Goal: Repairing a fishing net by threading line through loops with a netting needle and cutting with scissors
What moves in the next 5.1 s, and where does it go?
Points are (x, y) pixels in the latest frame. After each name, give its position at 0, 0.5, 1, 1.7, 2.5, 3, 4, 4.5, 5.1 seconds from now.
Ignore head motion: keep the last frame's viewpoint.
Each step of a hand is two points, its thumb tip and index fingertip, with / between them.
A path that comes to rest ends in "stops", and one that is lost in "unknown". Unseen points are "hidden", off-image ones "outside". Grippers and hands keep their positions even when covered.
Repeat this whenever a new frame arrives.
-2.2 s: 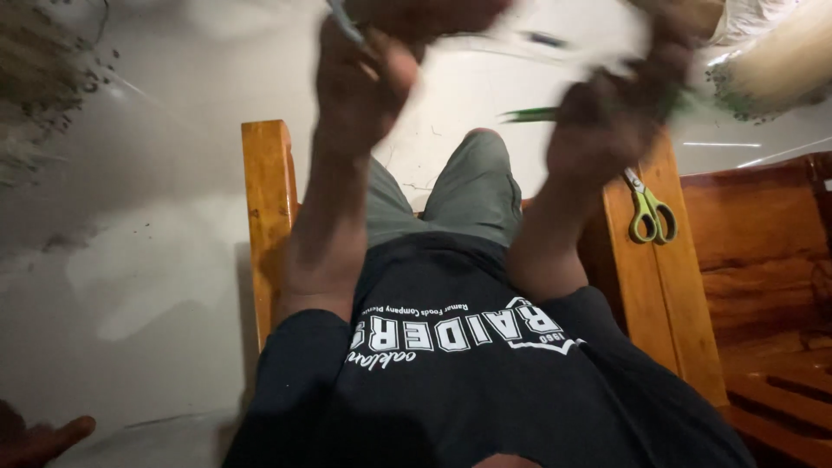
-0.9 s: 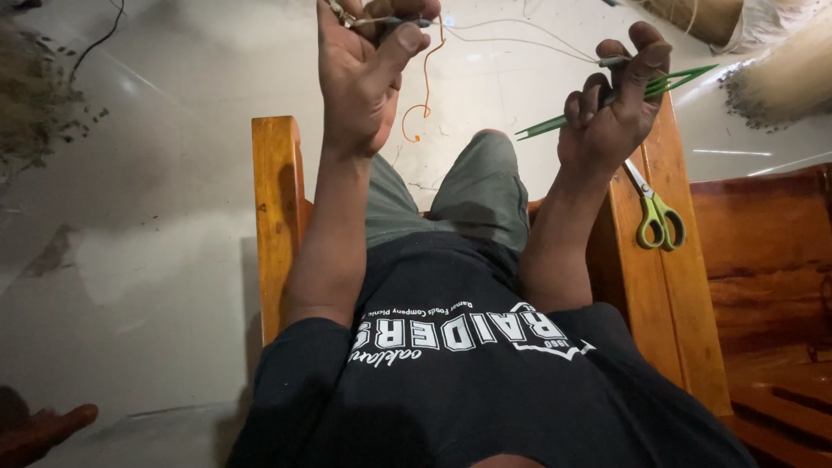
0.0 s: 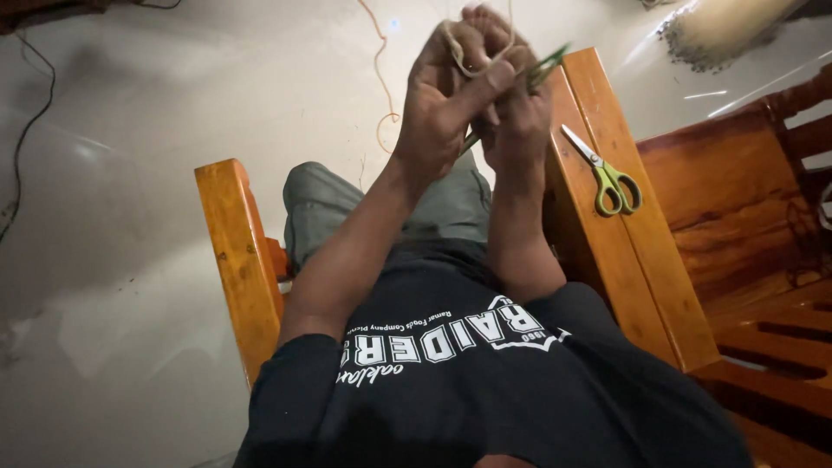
green netting needle: (512, 100) (616, 93) (517, 88) (471, 116) (709, 119) (514, 61) (459, 85) (417, 136) (631, 97)
net line with lead sinkers: (484, 65) (511, 15) (404, 39) (428, 76) (543, 36) (380, 53) (297, 60) (339, 118) (389, 45)
right hand: (513, 58)/(474, 29) (647, 37)/outside (518, 35)/(501, 15) (488, 61)/(434, 59) (722, 77)/(786, 55) outside (441, 38)/(425, 34) (372, 114)/(347, 90) (674, 66)/(670, 21)

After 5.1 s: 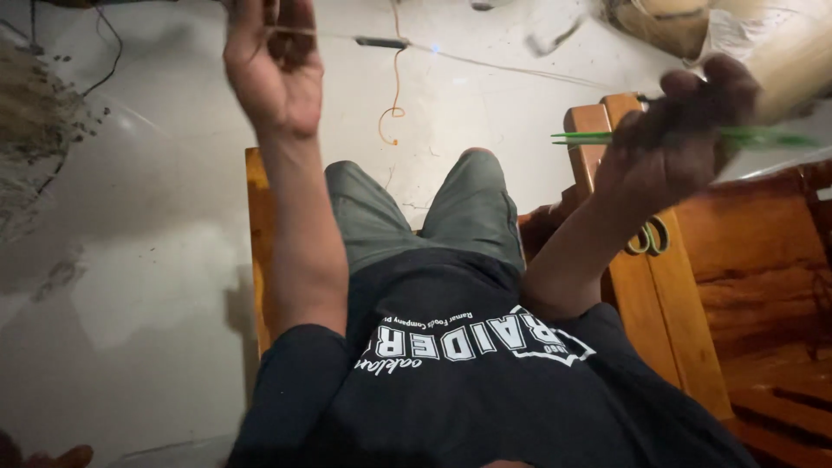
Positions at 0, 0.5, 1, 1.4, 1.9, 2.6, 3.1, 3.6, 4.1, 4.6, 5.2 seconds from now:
green netting needle: (682, 137) (575, 109) (589, 109) (476, 135) (508, 140) (614, 132) (561, 124) (547, 125) (537, 168) (659, 173) (563, 130)
net line with lead sinkers: (468, 60) (385, 70) (397, 77) (445, 118) (458, 107) (466, 81) (415, 86) (412, 85) (478, 104) (490, 82) (436, 98)
left hand: outside (182, 37)/(151, 20) (171, 67)/(198, 54) (416, 114)/(441, 100) (452, 123)/(471, 107) (265, 60)/(245, 49) (228, 79)/(212, 68) (266, 105)/(259, 107) (485, 150)/(488, 157) (335, 23)/outside (260, 72)/(274, 50)
right hand: (727, 114)/(729, 73) (594, 62)/(567, 53) (605, 64)/(588, 47) (473, 112)/(435, 110) (515, 94)/(474, 84) (654, 84)/(639, 69) (576, 74)/(567, 76) (551, 75)/(541, 77) (525, 144)/(496, 106) (702, 146)/(716, 97) (579, 86)/(555, 77)

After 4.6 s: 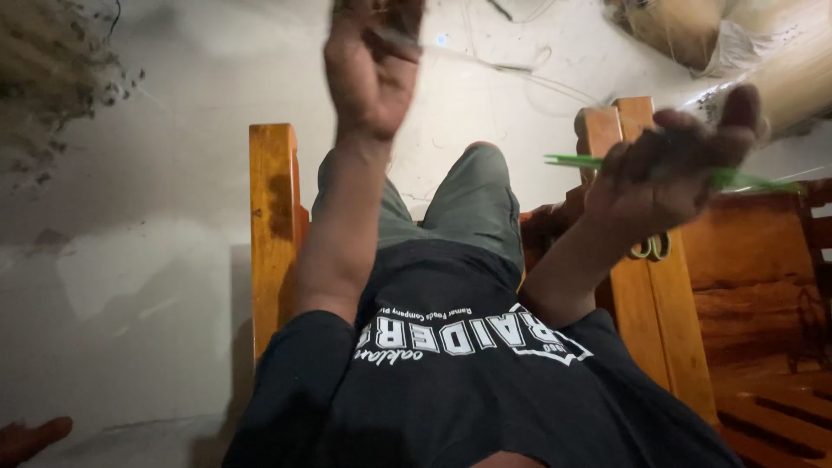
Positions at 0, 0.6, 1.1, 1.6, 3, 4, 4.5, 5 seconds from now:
green netting needle: (673, 172) (578, 124) (559, 137) (549, 147) (527, 160) (606, 136) (682, 198) (603, 135)
net line with lead sinkers: (514, 68) (455, 82) (435, 74) (437, 81) (519, 93) (577, 94) (586, 98) (499, 74)
left hand: outside (279, 41)/(294, 19) (253, 19)/(279, 17) (349, 81)/(281, 65) (533, 88)/(508, 94) (584, 104)/(578, 104) (503, 18)/outside (352, 37)/(343, 32)
right hand: (719, 147)/(738, 98) (598, 80)/(574, 70) (563, 93)/(541, 94) (553, 102)/(537, 101) (537, 121)/(503, 110) (606, 97)/(651, 53) (708, 179)/(743, 162) (626, 87)/(615, 82)

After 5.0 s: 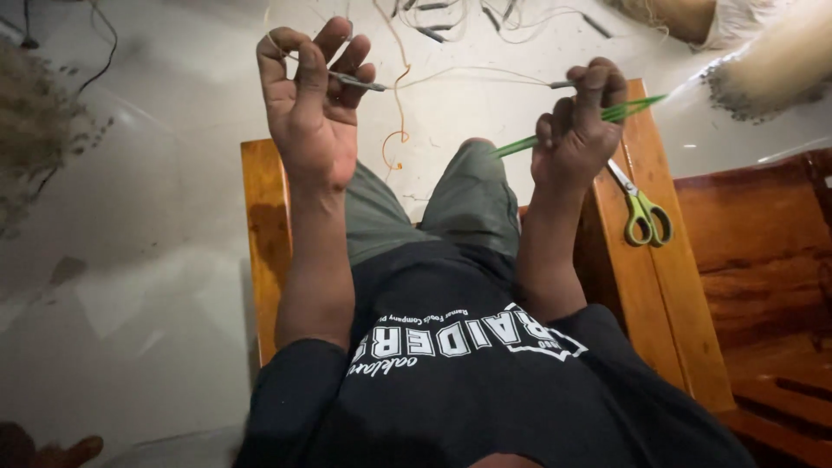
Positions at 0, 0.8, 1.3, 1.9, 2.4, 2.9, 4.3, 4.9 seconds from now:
green netting needle: (580, 125) (523, 105) (532, 158) (657, 117) (556, 106) (598, 111) (721, 144) (554, 102)
net line with lead sinkers: (465, 73) (428, 58) (497, 80) (476, 28) (381, 46) (407, 55) (526, 43) (391, 68)
left hand: (313, 51)/(305, 46) (317, 83)/(309, 83) (449, 50)/(468, 66) outside (135, 33)/(59, 10) (171, 70)/(128, 46) outside (197, 50)/(159, 9)
right hand: (598, 75)/(588, 70) (532, 53)/(516, 52) (530, 129)/(531, 81) (710, 69)/(701, 51) (575, 51)/(559, 50) (628, 58)/(614, 52) (756, 107)/(798, 75) (568, 48)/(544, 47)

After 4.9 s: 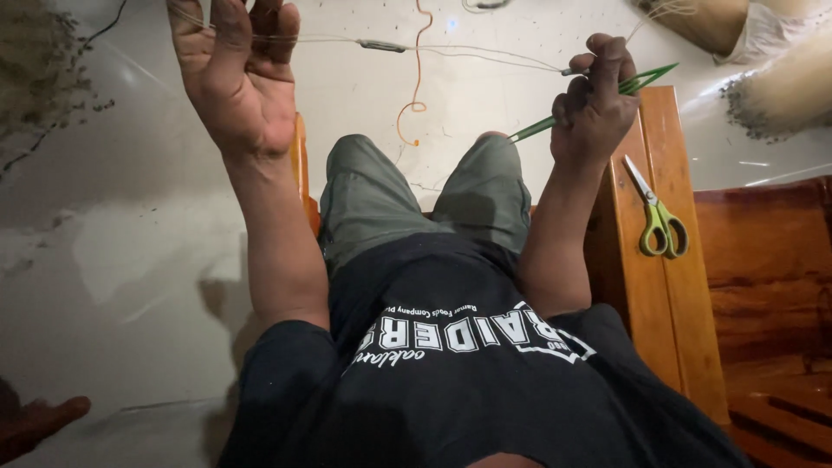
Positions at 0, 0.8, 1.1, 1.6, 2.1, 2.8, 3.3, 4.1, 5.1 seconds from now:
green netting needle: (595, 101) (713, 224) (770, 167) (706, 101) (677, 98) (613, 181) (772, 167) (664, 130) (654, 112)
net line with lead sinkers: (435, 49) (589, 115) (587, 69) (533, 48) (520, 53) (574, 108) (562, 39) (446, 58) (442, 64)
left hand: (236, 10)/outside outside outside (352, 39)/(350, 23) (351, 63)/(345, 52) (537, 43)/(586, 32) outside outside/(196, 41) (202, 80)/(201, 73)
right hand: (619, 45)/(592, 43) (798, 230)/(795, 154) (796, 162)/outside (780, 52)/(746, 21) (739, 49)/(705, 23) (649, 184)/(631, 126) (806, 154)/outside (702, 73)/(678, 69) (689, 60)/(671, 49)

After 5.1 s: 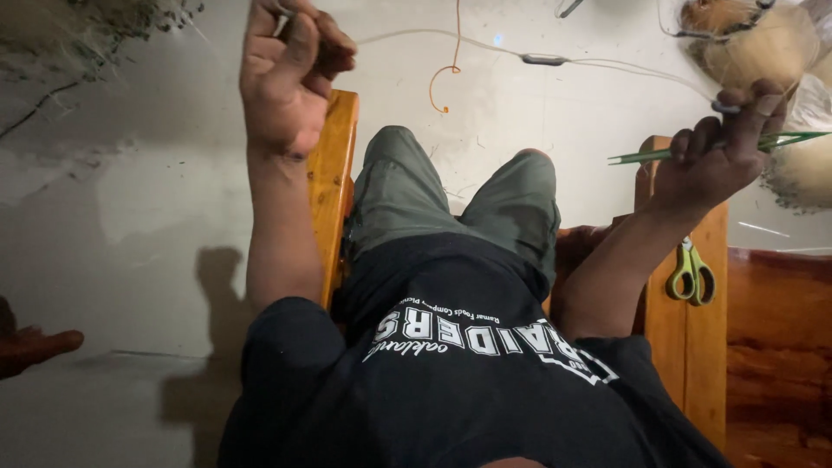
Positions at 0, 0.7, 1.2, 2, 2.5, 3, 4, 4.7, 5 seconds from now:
green netting needle: (722, 147) (604, 134) (789, 214) (623, 127) (559, 135) (693, 219) (658, 143) (612, 160) (745, 222)
net line with lead sinkers: (533, 58) (554, 122) (622, 84) (529, 35) (520, 83) (563, 69) (535, 69) (558, 76) (617, 78)
left hand: (310, 27)/(308, 21) (549, 108)/(546, 112) outside (390, 17)/(409, 8) (474, 21)/(507, 20) outside outside outside unknown
right hand: (769, 102)/(753, 88) (605, 94)/(567, 80) (831, 190)/outside (635, 87)/(644, 59) (558, 85)/(536, 45) (695, 165)/(709, 165) (706, 99)/(668, 87) (621, 118)/(606, 89) (812, 230)/(831, 187)

